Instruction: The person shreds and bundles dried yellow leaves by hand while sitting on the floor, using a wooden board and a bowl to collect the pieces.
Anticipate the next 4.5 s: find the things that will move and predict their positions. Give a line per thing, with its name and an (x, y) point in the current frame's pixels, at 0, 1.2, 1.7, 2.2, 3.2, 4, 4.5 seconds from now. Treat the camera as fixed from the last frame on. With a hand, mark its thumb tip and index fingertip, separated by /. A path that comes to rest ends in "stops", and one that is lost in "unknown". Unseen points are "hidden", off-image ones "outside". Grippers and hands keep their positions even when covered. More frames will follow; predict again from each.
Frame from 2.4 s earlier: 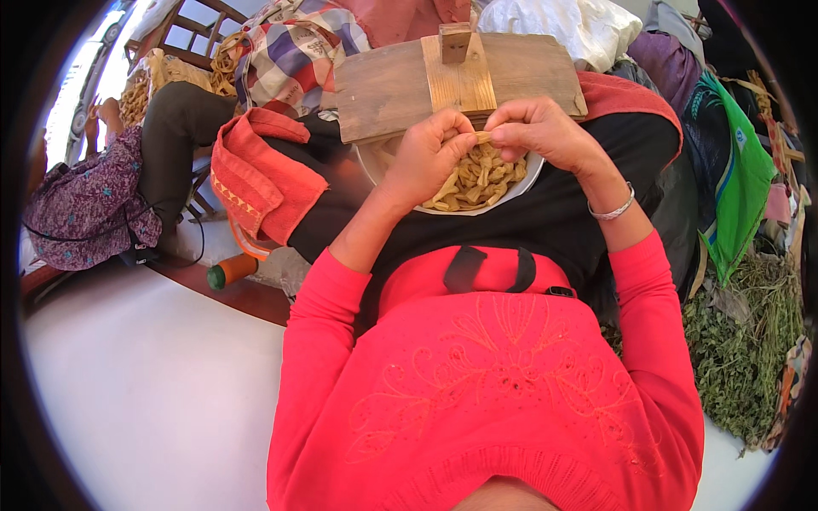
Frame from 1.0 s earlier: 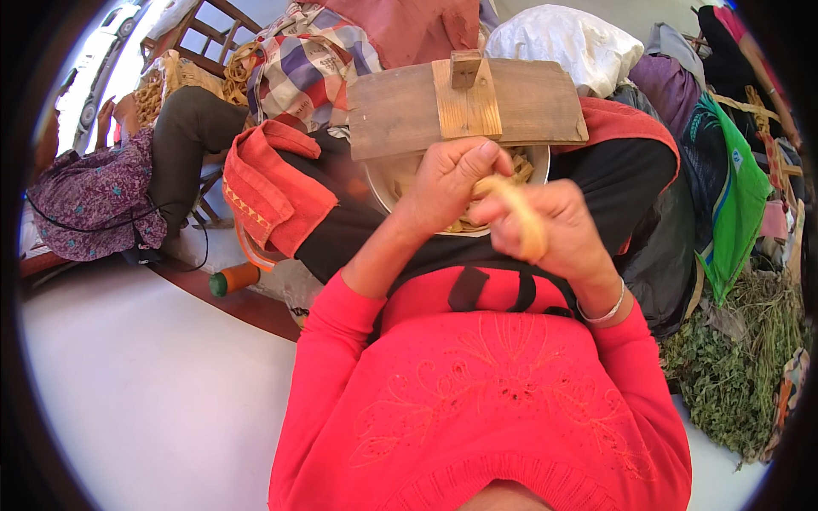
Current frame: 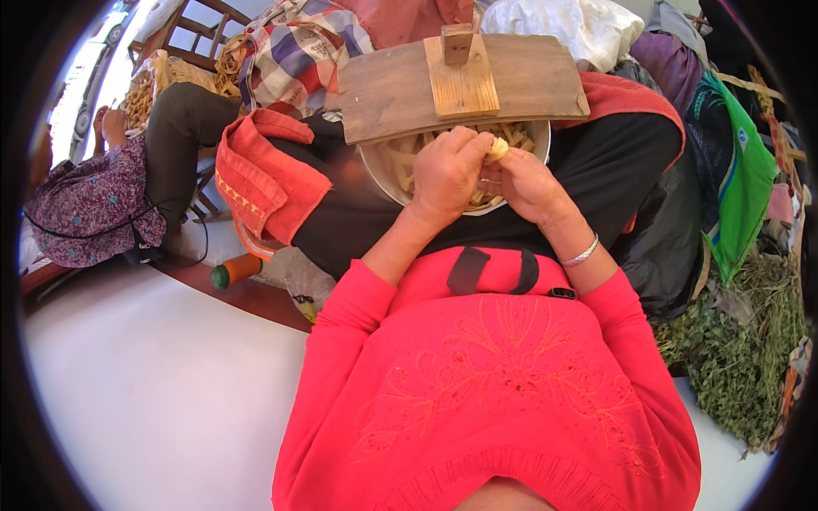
pale yellow dried leaf strip: (496, 148) (490, 149) (480, 148) (462, 91) (494, 165) (491, 129) (495, 136)
left hand: (478, 153)/(489, 137) (476, 155)/(466, 154) (474, 142)/(469, 162) (441, 93)/(448, 94) (490, 160)/(483, 162) (477, 142)/(476, 135) (491, 144)/(490, 129)
right hand: (491, 145)/(476, 149) (500, 157)/(503, 147) (497, 133)/(492, 127) (489, 83)/(483, 84) (492, 178)/(511, 182) (493, 128)/(495, 130) (488, 143)/(483, 140)

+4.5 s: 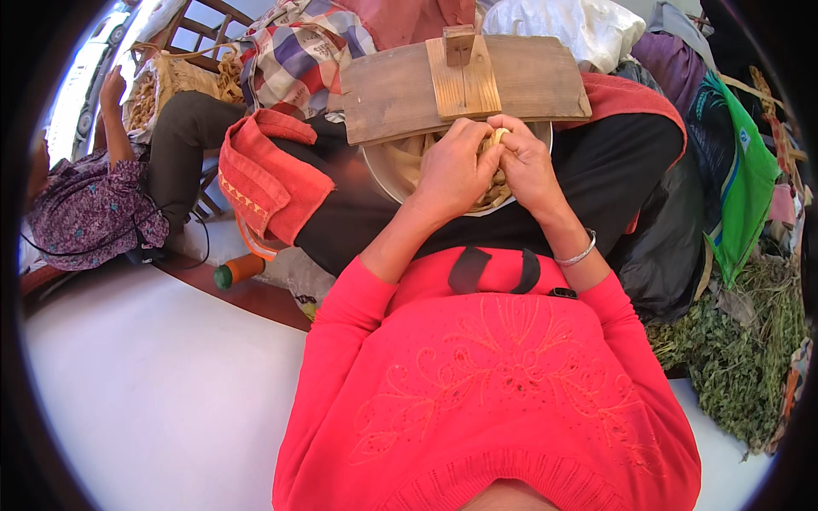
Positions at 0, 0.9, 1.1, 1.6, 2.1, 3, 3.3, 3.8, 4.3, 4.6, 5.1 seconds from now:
pale yellow dried leaf strip: (497, 137) (486, 120) (474, 97) (449, 97) (479, 162) (501, 107) (499, 144) (502, 123) (481, 145) (493, 134) (488, 118)
left hand: (493, 145)/(492, 130) (472, 118)/(469, 118) (457, 92)/(457, 95) (433, 92)/(430, 95) (457, 157)/(452, 165) (501, 136)/(508, 123) (486, 151)/(492, 135) (494, 130)/(488, 122) (463, 159)/(462, 149) (475, 147)/(477, 137) (472, 123)/(470, 125)
right hand: (490, 144)/(485, 140) (497, 112)/(490, 111) (498, 89)/(492, 87) (490, 88)/(491, 89) (495, 127)/(504, 134) (499, 111)/(494, 95) (493, 140)/(487, 154) (498, 134)/(494, 131) (521, 111)/(518, 96) (498, 131)/(494, 105) (508, 110)/(499, 111)

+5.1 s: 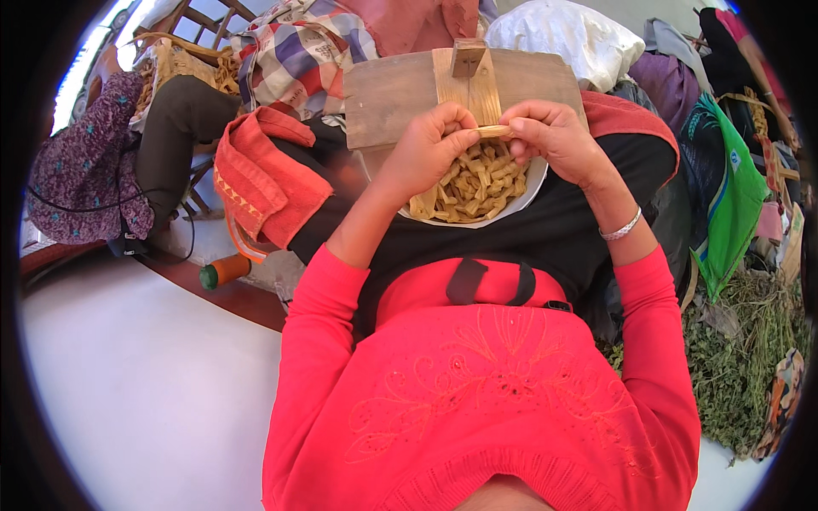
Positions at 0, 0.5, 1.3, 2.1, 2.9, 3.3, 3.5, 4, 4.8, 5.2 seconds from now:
pale yellow dried leaf strip: (491, 132) (466, 98) (481, 171) (491, 143) (493, 143) (487, 157) (493, 154) (490, 145) (466, 99) (441, 98)
left hand: (475, 135)/(472, 137) (442, 93)/(445, 94) (479, 134)/(479, 148) (480, 158)/(482, 152) (486, 138)/(495, 141) (465, 168)/(462, 157) (476, 164)/(473, 153) (469, 149)/(466, 151) (445, 98)/(448, 100) (429, 93)/(423, 97)
right hand: (510, 125)/(501, 125) (491, 93)/(486, 92) (502, 172)/(509, 179) (498, 139)/(509, 147) (502, 146)/(499, 142) (531, 114)/(527, 94) (501, 130)/(495, 116) (516, 131)/(509, 116) (494, 95)/(489, 96) (493, 104)/(493, 97)

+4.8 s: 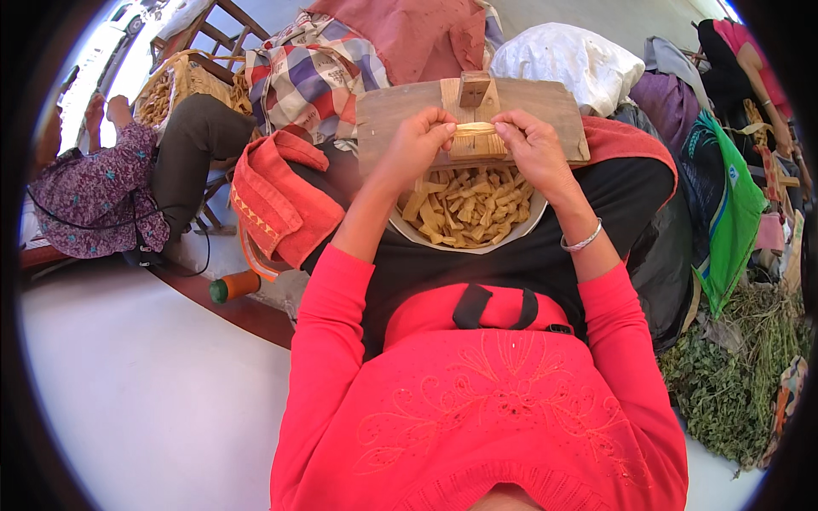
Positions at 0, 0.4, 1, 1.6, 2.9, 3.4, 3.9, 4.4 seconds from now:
pale yellow dried leaf strip: (474, 129) (451, 127) (485, 227) (505, 164) (487, 198) (490, 201) (426, 194) (435, 177)
left hand: (454, 128)/(457, 130) (439, 122)/(433, 126) (491, 164)/(494, 182) (505, 183)/(509, 176) (477, 210)/(476, 206) (472, 220)/(460, 223) (420, 202)/(437, 211) (451, 186)/(457, 187)
right hand: (500, 125)/(495, 125) (499, 133)/(499, 127) (490, 221)/(480, 225) (512, 161)/(508, 150) (524, 169)/(523, 151) (523, 196)/(529, 196) (508, 191)/(507, 163) (460, 250)/(451, 230)

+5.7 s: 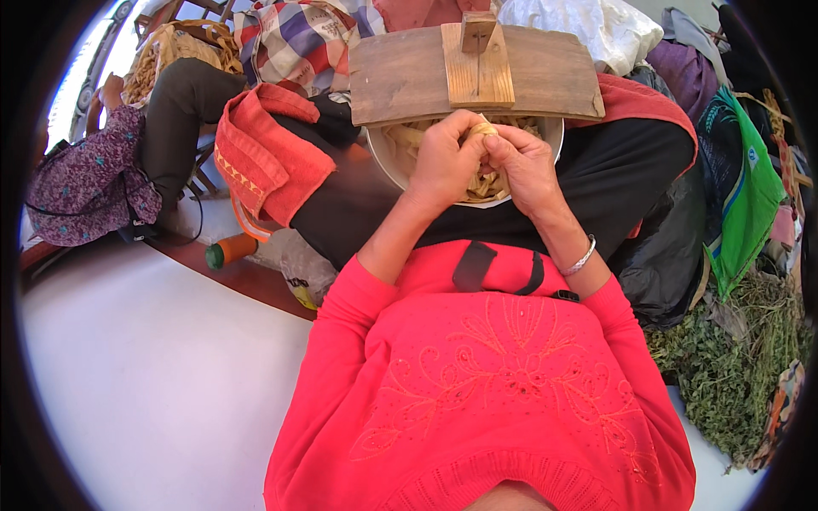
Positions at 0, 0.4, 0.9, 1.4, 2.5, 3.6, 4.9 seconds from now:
pale yellow dried leaf strip: (483, 130) (485, 131) (497, 146) (492, 147) (508, 155) (454, 77) hidden
left hand: (486, 139)/(487, 133) (472, 128)/(479, 120) (487, 142)/(482, 135) (482, 141)/(474, 159) (489, 154)/(489, 153) (441, 86)/(448, 75) (488, 199)/(483, 196)
right hand: (490, 136)/(478, 131) (489, 139)/(482, 134) (514, 138)/(496, 127) (505, 162)/(503, 155) (533, 151)/(527, 148) (511, 98)/(510, 89) (515, 197)/(515, 168)

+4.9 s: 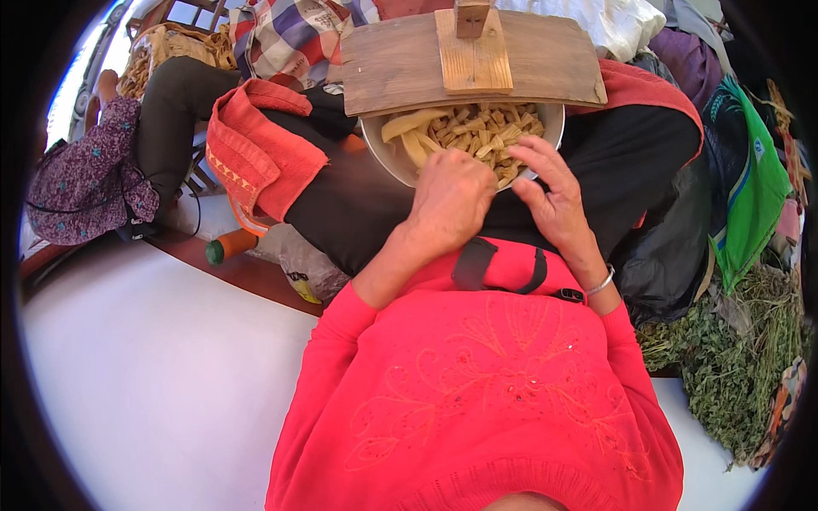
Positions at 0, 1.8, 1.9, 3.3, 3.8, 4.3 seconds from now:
long pale yellow dried leaf strip: (409, 130) (578, 156) (578, 154) (452, 160) (501, 167) (486, 149)
left hand: (487, 189)/(482, 186) (523, 152)/(522, 135) (525, 154)/(524, 139) (250, 112)/(249, 103) (478, 162)/(483, 115) (517, 113)/(506, 125)
right hand: (515, 187)/(515, 157) (519, 194)/(510, 175) (518, 196)/(506, 174) (622, 225)/(620, 219) (576, 207)/(576, 189) (539, 115)/(542, 131)

